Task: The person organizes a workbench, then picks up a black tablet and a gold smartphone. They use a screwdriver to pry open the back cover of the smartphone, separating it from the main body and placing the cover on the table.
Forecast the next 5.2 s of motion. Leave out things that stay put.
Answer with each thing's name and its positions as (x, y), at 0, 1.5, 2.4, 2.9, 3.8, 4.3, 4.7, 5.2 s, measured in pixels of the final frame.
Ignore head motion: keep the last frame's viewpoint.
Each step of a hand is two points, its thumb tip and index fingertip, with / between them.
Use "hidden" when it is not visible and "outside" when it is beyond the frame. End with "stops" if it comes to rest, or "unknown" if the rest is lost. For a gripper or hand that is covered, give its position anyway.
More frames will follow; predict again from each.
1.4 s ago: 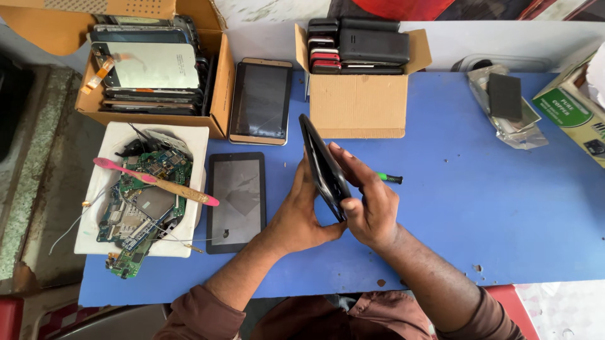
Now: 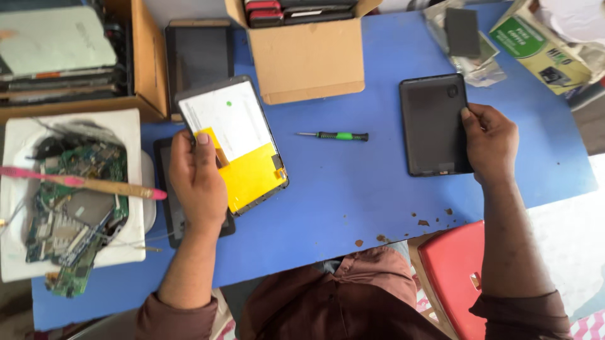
black tablet back cover: (436, 126) (411, 143) stops
tablet body with yellow and white back: (233, 146) (220, 256) (227, 260) (282, 196) (293, 193) (290, 195) (260, 182) (260, 182)
green and black screwdriver: (338, 136) (233, 218) (291, 149) (433, 147) (436, 146) (294, 212) (263, 213) (249, 193)
dark tablet screen panel with silver back: (168, 194) (168, 194) (168, 194) (168, 194) (168, 194) (168, 194) (168, 194) (155, 203)
left hand: (203, 136)/(212, 131) (201, 252)/(177, 223) (225, 251)/(191, 217) (274, 198)/(243, 161) (280, 203)/(268, 189) (254, 224)/(236, 210) (239, 241)/(188, 219) (207, 249)/(177, 234)
right hand: (464, 112)/(464, 107) (278, 212)/(260, 196) (319, 143)/(319, 134) (413, 135)/(417, 145) (472, 150)/(426, 146) (313, 202)/(306, 177) (296, 192)/(288, 166) (285, 167)/(280, 153)

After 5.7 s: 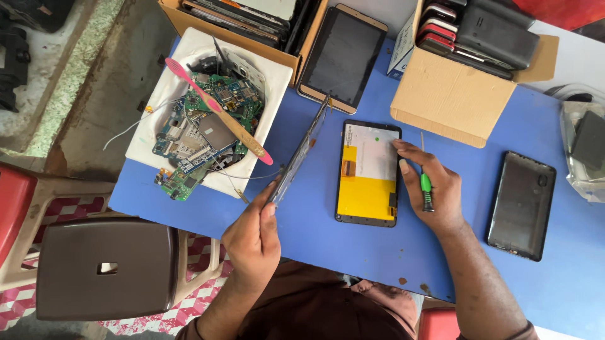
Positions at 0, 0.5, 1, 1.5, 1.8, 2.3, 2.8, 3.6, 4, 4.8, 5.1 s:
green and black screwdriver: (425, 178) (423, 178) (419, 178) (418, 178) (414, 179) (418, 184) (420, 185) (439, 189) (437, 195) (423, 208) (429, 204)
large gold smartphone: (342, 59) (342, 59) (342, 59) (342, 59) (342, 59) (342, 48) (345, 150) (394, 184) (398, 179) (373, 146) (373, 125)
left hand: (268, 204)/(270, 184) (271, 200)/(270, 180) (291, 209)/(264, 180) (313, 211)/(288, 179) (362, 142)/(351, 103) (356, 100)/(338, 76) (301, 187)/(305, 172) (399, 279)/(380, 180) (408, 279)/(381, 153) (393, 213)/(355, 111) (392, 192)/(356, 91)
right hand: (404, 163)/(404, 152) (400, 164)/(402, 154) (395, 166)/(398, 154) (395, 167)/(398, 153) (395, 167)/(393, 152) (403, 168)/(398, 157) (397, 173)/(400, 154) (412, 223)/(429, 139) (412, 228)/(415, 154) (391, 221)/(395, 178) (395, 209)/(403, 174)

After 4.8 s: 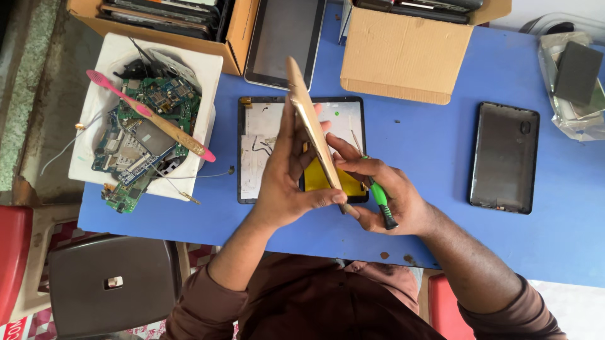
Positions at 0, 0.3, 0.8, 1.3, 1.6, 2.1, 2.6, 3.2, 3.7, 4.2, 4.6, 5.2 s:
green and black screwdriver: (376, 189) (383, 184) (377, 182) (378, 182) (375, 187) (379, 191) (387, 196) (392, 186) (393, 184) (402, 176) (383, 180) (378, 189)
large gold smartphone: (315, 134) (312, 112) (313, 110) (314, 115) (322, 117) (322, 120) (327, 124) (336, 129) (341, 129) (332, 120) (313, 116) (317, 115)
left hand: (342, 200)/(293, 101) (338, 179)/(290, 79) (344, 180)/(294, 79) (344, 179)/(295, 81) (349, 186)/(300, 85) (350, 184)/(302, 88) (352, 192)/(308, 94) (357, 196)/(318, 100) (357, 200)/(323, 107) (354, 195)/(311, 96) (343, 181)/(291, 85) (345, 185)/(297, 88)
right hand: (348, 207)/(341, 163) (352, 194)/(351, 158) (356, 193)/(348, 157) (354, 188)/(347, 151) (349, 187)/(349, 157) (344, 184)/(358, 164) (354, 196)/(360, 169) (357, 193)/(366, 161) (358, 194)/(368, 159) (362, 193)/(368, 152) (350, 195)/(352, 156) (345, 187)/(355, 163)

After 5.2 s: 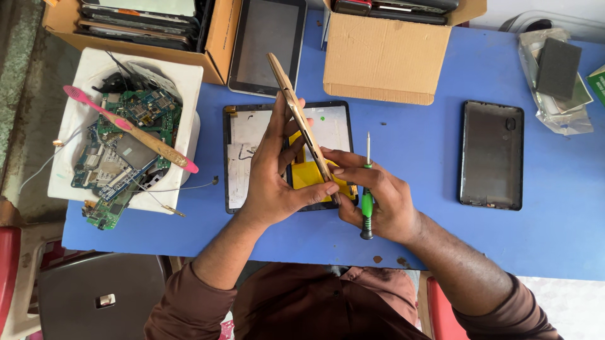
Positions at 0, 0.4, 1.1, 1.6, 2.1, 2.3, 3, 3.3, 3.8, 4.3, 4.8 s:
green and black screwdriver: (367, 195) (364, 199) (361, 201) (376, 194) (371, 185) (373, 186) (376, 187) (379, 187) (378, 192) (376, 197) (375, 204)
large gold smartphone: (301, 125) (298, 124) (299, 121) (302, 125) (313, 129) (312, 128) (322, 134) (329, 137) (332, 139) (331, 138) (320, 133)
left hand: (334, 193)/(282, 98) (332, 189)/(277, 97) (338, 192)/(288, 96) (334, 192)/(290, 101) (336, 197)/(293, 105) (338, 196)/(293, 104) (334, 194)/(303, 112) (337, 195)/(309, 113) (338, 196)/(313, 116) (337, 198)/(312, 115) (338, 198)/(303, 113)
right hand: (334, 194)/(342, 171) (335, 192)/(342, 176) (331, 190)/(338, 177) (343, 194)/(347, 167) (338, 193)/(345, 162) (341, 194)/(344, 163) (344, 198)/(351, 165) (346, 198)/(355, 165) (344, 199)/(358, 169) (343, 198)/(358, 173) (337, 192)/(353, 177)

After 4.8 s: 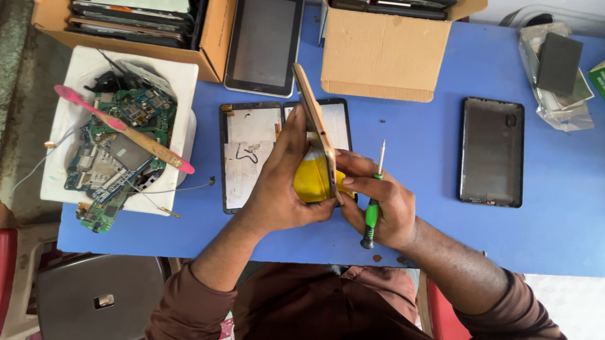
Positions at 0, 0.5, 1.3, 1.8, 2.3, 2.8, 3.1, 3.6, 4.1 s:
green and black screwdriver: (373, 205) (381, 195) (379, 187) (376, 191) (376, 189) (375, 192) (377, 191) (377, 195) (376, 199)
right hand: (336, 193)/(351, 177) (341, 194)/(353, 168) (345, 202)/(351, 162) (343, 203)/(348, 169) (342, 199)/(346, 163) (338, 200)/(349, 168) (339, 198)/(354, 164) (342, 196)/(357, 167) (343, 193)/(358, 169)

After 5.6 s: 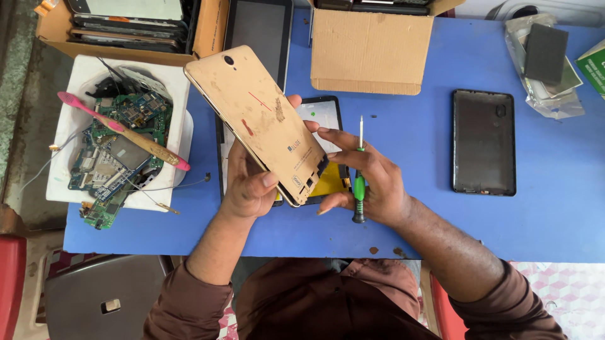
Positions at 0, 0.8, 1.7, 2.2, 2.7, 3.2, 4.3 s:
green and black screwdriver: (359, 179) (361, 180) (362, 192) (376, 198) (364, 202) (348, 215) (346, 218)
large gold smartphone: (259, 123) (276, 126) (283, 134) (298, 142) (286, 150) (291, 160) (292, 148)
left hand: (275, 178)/(277, 98) (271, 166)/(299, 103) (284, 174)/(305, 112) (292, 168)/(320, 122) (301, 192)/(316, 142) (286, 221)/(309, 169) (291, 205)/(293, 188)
right hand: (321, 212)/(336, 157) (322, 189)/(339, 154) (327, 194)/(339, 171) (347, 172)/(349, 171) (340, 183)/(340, 176) (322, 208)/(322, 200) (314, 208)/(316, 202)

